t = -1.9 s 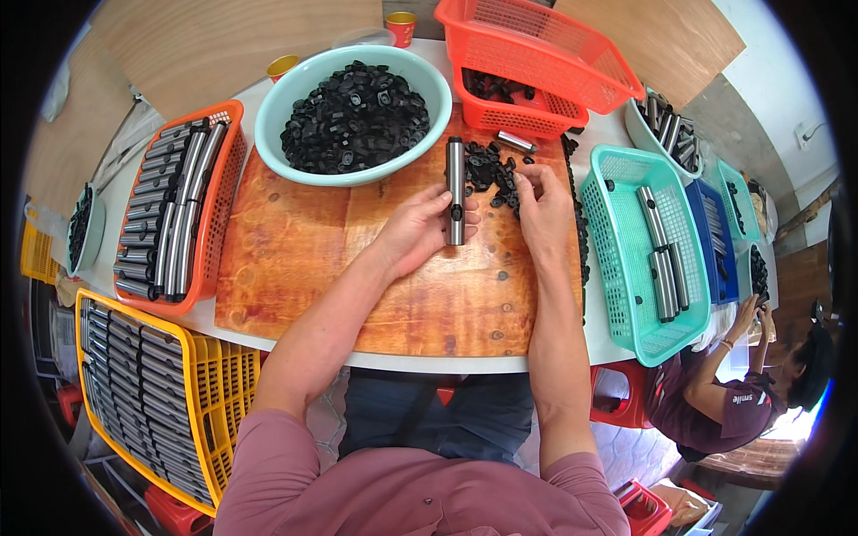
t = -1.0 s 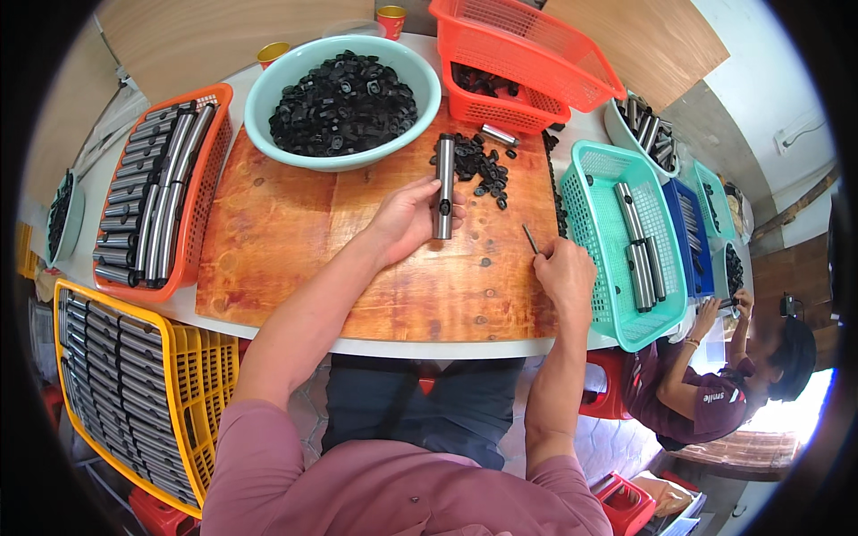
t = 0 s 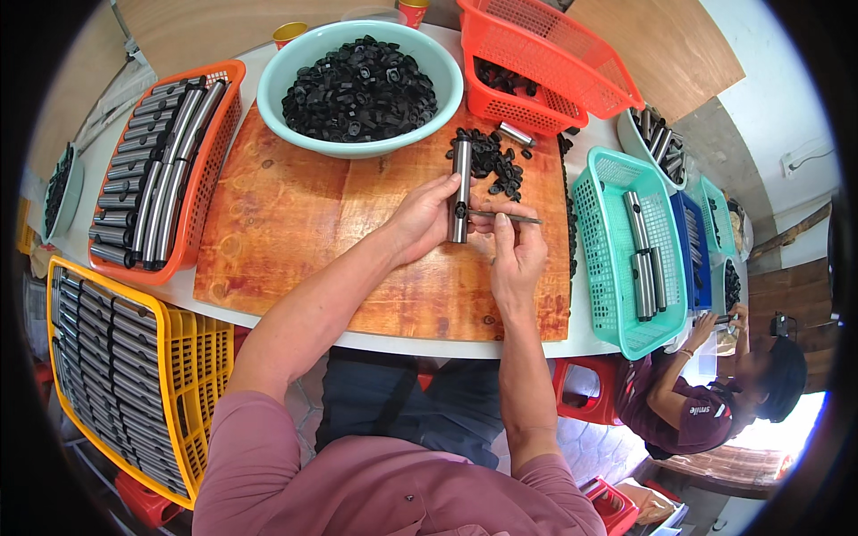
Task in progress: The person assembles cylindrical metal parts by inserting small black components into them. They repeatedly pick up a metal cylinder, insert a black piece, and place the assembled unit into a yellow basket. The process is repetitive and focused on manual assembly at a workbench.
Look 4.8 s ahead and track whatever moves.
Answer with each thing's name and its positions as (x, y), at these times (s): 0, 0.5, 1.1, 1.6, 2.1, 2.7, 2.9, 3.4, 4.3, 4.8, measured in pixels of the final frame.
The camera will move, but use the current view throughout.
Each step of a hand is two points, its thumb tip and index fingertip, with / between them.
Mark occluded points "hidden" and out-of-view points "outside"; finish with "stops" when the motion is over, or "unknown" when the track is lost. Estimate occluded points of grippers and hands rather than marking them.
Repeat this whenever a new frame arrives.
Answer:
steel cylinder with black fittings: (461, 190) (457, 192) (453, 183) (443, 177) (452, 182) (457, 189) (460, 191) (468, 194) (477, 200) (478, 203)
thin metal pick tool: (507, 217) (504, 216) (556, 218) hidden hidden hidden hidden hidden (549, 242) (549, 242)
small black oval plastic piece: hidden hidden (514, 203) (514, 203) (512, 197) (499, 208) (502, 211) (499, 207) (484, 226) (480, 224)
left hand: (454, 171)/(476, 180) (452, 170)/(471, 182) (445, 164)/(470, 175) (433, 159)/(456, 162) (442, 164)/(463, 168) (450, 170)/(471, 176) (454, 173)/(477, 177) (463, 180)/(477, 182) (473, 186)/(486, 181) (475, 188)/(487, 185)
right hand: (502, 214)/(494, 206) (508, 208)/(495, 208) (550, 223)/(557, 223) (533, 214)/(541, 212) (514, 201)/(518, 200) (511, 217)/(504, 197) (507, 220)/(506, 202) (501, 221)/(506, 203) (489, 237)/(494, 218) (484, 234)/(486, 217)

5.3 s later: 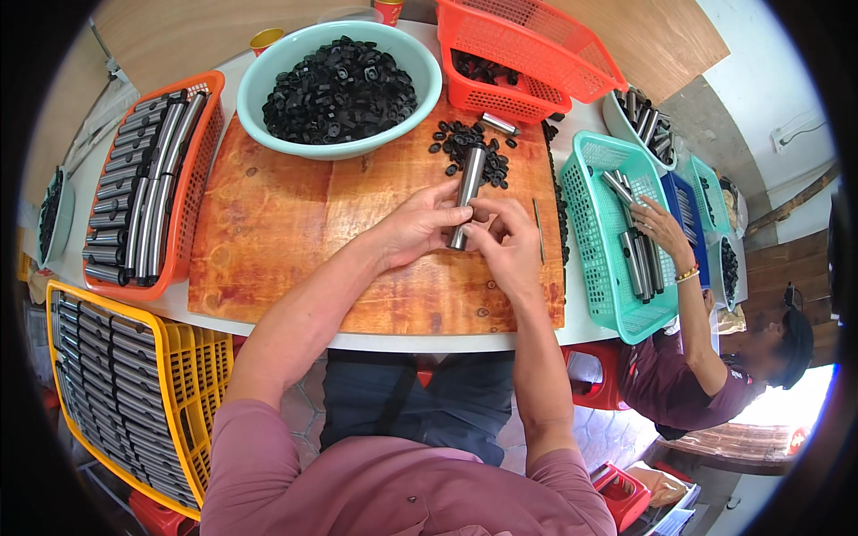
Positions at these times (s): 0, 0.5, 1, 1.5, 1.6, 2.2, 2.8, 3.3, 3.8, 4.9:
steel cylinder with black fittings: (468, 197) (455, 187) (460, 185) (464, 251) (463, 249) (473, 234) (460, 241) (454, 246) (468, 233) (431, 225)
left hand: (473, 209)/(481, 187) (468, 200)/(470, 179) (470, 206)/(476, 194) (483, 240)/(487, 244) (482, 239)/(486, 245) (486, 240)/(494, 238) (479, 220)/(476, 242) (479, 220)/(476, 244) (482, 232)/(482, 236) (436, 237)/(441, 217)
right hand: (475, 223)/(478, 205) (475, 216)/(487, 204) (492, 211)/(492, 199) (495, 242)/(492, 226) (495, 238)/(490, 221) (503, 235)/(500, 220) (496, 216)/(494, 198) (496, 212)/(494, 195) (507, 216)/(508, 195) (458, 226)/(457, 209)

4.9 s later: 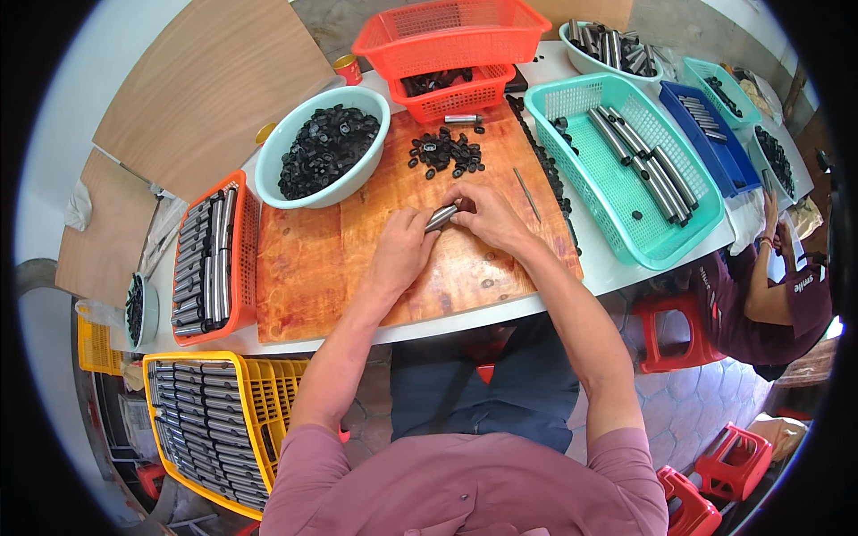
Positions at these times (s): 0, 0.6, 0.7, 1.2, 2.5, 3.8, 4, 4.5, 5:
steel cylinder with black fittings: (429, 225) (437, 228) (444, 229) (446, 236) (389, 246) (190, 218) (209, 223) (217, 221) (230, 212)
left hand: (436, 234)/(432, 215) (444, 241)/(438, 230) (451, 239)/(443, 229) (452, 241)/(443, 234) (387, 219)/(409, 224) (203, 222)/(202, 220) (223, 230)/(216, 228) (220, 215)/(216, 209) (245, 214)/(233, 198)
right hand: (455, 218)/(449, 204) (444, 195)/(452, 201) (434, 187)/(446, 194) (441, 182)/(451, 190) (450, 168)/(454, 191) (447, 170)/(457, 193) stops

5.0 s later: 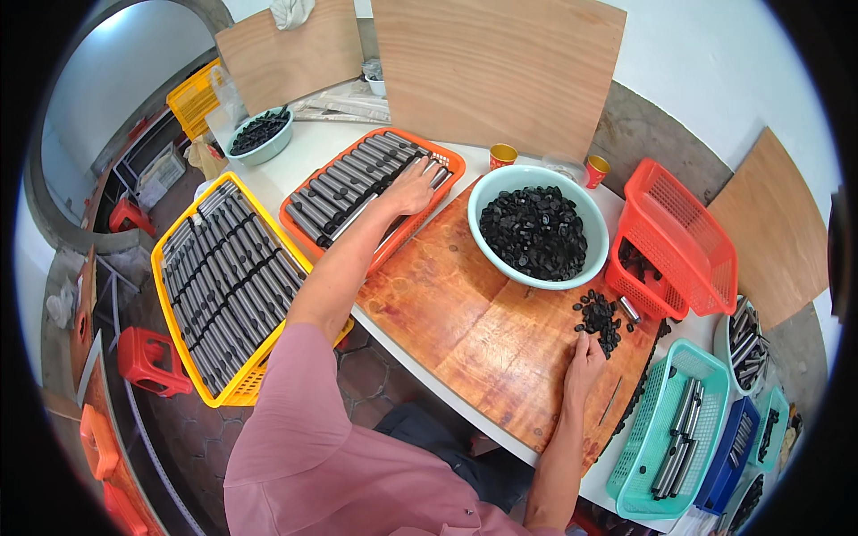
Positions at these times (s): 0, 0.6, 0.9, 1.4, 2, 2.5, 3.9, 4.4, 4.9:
steel cylinder with black fittings: hidden hidden hidden hidden hidden (696, 404) (538, 376) (532, 367) (532, 370)
left hand: (431, 188)/(433, 163) (436, 179)/(434, 158) (441, 185)/(441, 162) (437, 152)/(426, 126) (523, 357)/(538, 331) (532, 360)/(538, 341) (537, 370)/(545, 360) (536, 360)/(546, 356) (536, 360)/(546, 361)
right hand: (584, 333)/(573, 347) (584, 334)/(574, 342) (582, 337)/(576, 346) (575, 327)/(567, 340) (644, 397)/(645, 394) (687, 412)/(693, 411) (516, 401)/(534, 397) (523, 402)/(538, 398) (615, 402)/(614, 407)

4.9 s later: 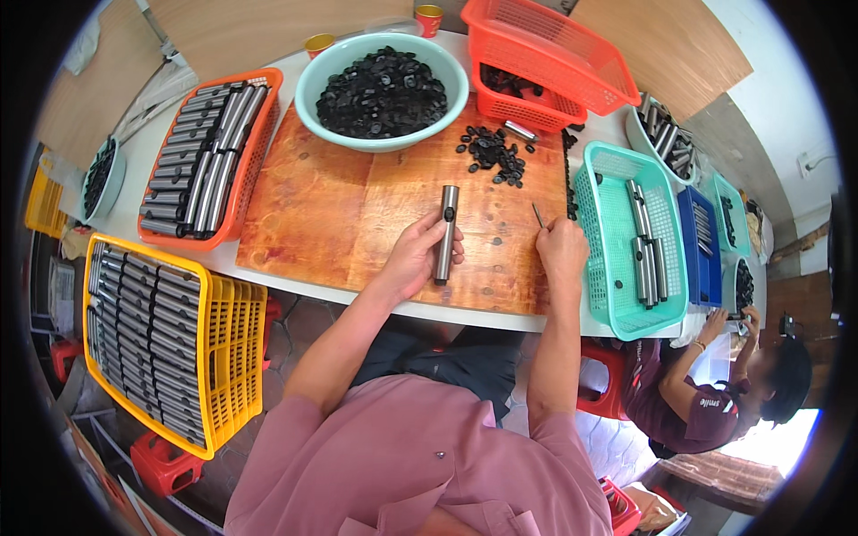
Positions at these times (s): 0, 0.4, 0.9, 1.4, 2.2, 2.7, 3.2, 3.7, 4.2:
thin metal pick tool: (542, 224) (520, 227) (487, 226) (484, 229) (538, 211) (538, 220) (538, 228) (538, 236) (538, 236)
small black oval plastic piece: hidden hidden hidden hidden hidden (516, 184) (499, 183) (485, 205) (485, 203)
right hand: (552, 229)/(554, 234) (517, 228)/(522, 209) (488, 227)/(482, 221) (482, 230)/(478, 226) (526, 215)/(532, 204) (529, 204)/(535, 201) (496, 183)/(501, 181) (493, 194)/(494, 192) (483, 211)/(492, 197)

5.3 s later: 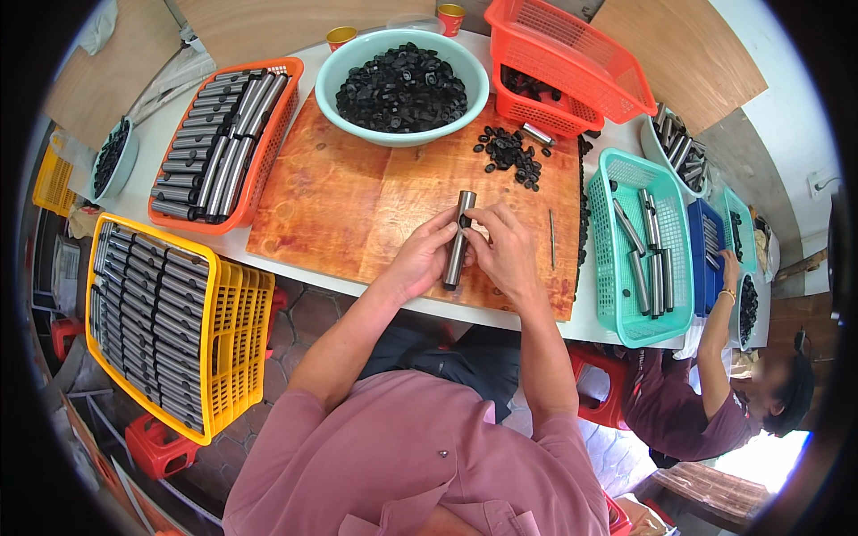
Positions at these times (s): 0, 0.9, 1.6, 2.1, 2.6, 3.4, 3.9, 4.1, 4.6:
steel cylinder with black fittings: (459, 240) (449, 246) (471, 252) (470, 252) (474, 254) (459, 225) (453, 218) (454, 220) (450, 225)
left hand: (454, 222)/(470, 208) (450, 216)/(467, 230) (482, 232)/(487, 247) (485, 226)/(482, 253) (487, 236)/(489, 254) (464, 237)/(465, 214) (454, 229)/(461, 208) (455, 232)/(462, 210) (459, 233)/(458, 218)
right hand: (471, 230)/(472, 214) (469, 214)/(471, 198) (496, 217)/(497, 197) (495, 224)/(499, 201) (503, 227)/(504, 204) (489, 218)/(488, 202) (479, 222)/(477, 201) (479, 227)/(478, 206) (464, 179)/(469, 181)

